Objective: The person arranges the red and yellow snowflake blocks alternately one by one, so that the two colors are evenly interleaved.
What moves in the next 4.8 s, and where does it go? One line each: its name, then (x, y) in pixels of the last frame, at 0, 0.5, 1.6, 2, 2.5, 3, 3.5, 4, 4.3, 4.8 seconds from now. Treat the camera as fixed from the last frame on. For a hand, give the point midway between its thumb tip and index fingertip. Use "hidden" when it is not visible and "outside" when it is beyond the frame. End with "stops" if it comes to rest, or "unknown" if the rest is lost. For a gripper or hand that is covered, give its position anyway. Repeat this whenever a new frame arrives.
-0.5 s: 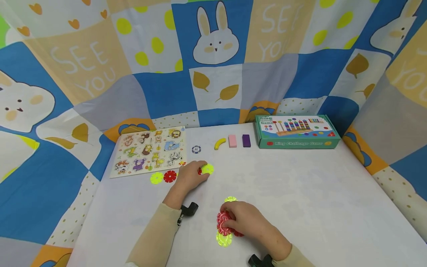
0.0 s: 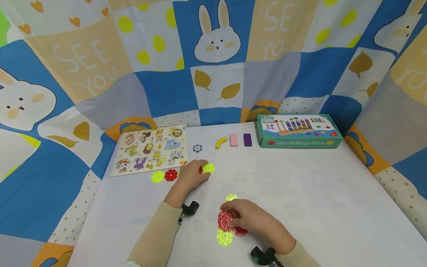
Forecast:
red snowflake block: (225, 222) (222, 217) (231, 184) (229, 163) (224, 149) (224, 153) (222, 164) (221, 166) stops
right hand: (224, 219) (223, 218) (230, 179) (230, 159) (223, 148) (224, 153) (223, 164) (222, 166) (224, 167) (226, 168)

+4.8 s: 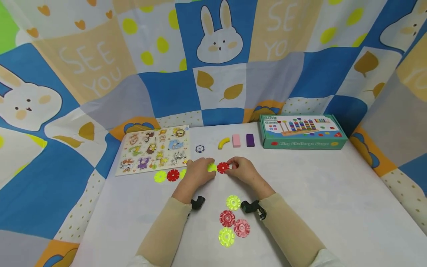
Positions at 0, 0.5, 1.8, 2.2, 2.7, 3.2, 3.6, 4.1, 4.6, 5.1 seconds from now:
yellow snowflake block: (234, 202) (234, 202) (235, 203) (237, 195) (242, 174) (247, 155) (243, 150) (237, 161) (236, 166) (235, 166)
left hand: (216, 167) (226, 168) (226, 168) (226, 168) (226, 168) (225, 168) (225, 168) (225, 168) (225, 168) (233, 165)
right hand: (228, 168) (229, 168) (236, 202) (237, 194) (243, 174) (248, 154) (245, 149) (240, 160) (239, 166) (239, 166)

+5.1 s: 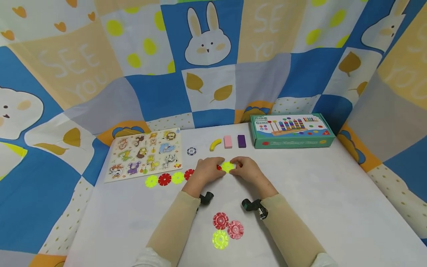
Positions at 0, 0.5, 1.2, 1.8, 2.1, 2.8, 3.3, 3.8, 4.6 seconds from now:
red snowflake block: (236, 230) (236, 230) (235, 229) (239, 217) (239, 187) (242, 156) (240, 164) stops
left hand: (226, 167) (228, 166) (228, 167) (228, 167) (228, 168) (227, 167) (227, 166) (233, 165) (240, 166)
right hand: (232, 167) (236, 174) (236, 231) (235, 215) (238, 188) (244, 155) (243, 164) stops

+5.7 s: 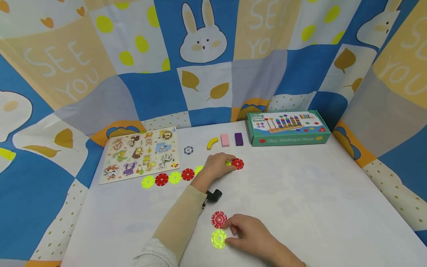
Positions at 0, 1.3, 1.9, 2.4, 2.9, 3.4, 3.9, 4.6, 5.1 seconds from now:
yellow snowflake block: (219, 238) (226, 232) (245, 185) (252, 156) (257, 149) (254, 159) (249, 162) stops
left hand: (238, 164) (238, 164) (238, 164) (238, 164) (238, 164) (238, 164) (238, 165) (248, 162) (251, 162)
right hand: (226, 236) (223, 234) (245, 185) (254, 156) (259, 148) (257, 157) (255, 162) (256, 163) (255, 188)

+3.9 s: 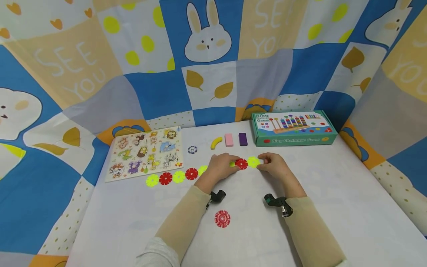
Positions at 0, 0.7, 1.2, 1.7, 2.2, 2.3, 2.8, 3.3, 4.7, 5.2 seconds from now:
red snowflake block: (222, 219) (222, 219) (222, 219) (222, 219) (222, 219) (222, 219) (224, 225) (238, 194) (270, 157) (266, 160)
left hand: (241, 165) (252, 162) stops
right hand: (259, 162) (260, 163) (259, 189) (236, 220) (222, 223) (223, 223) (227, 227) (237, 194) (272, 156) (271, 159)

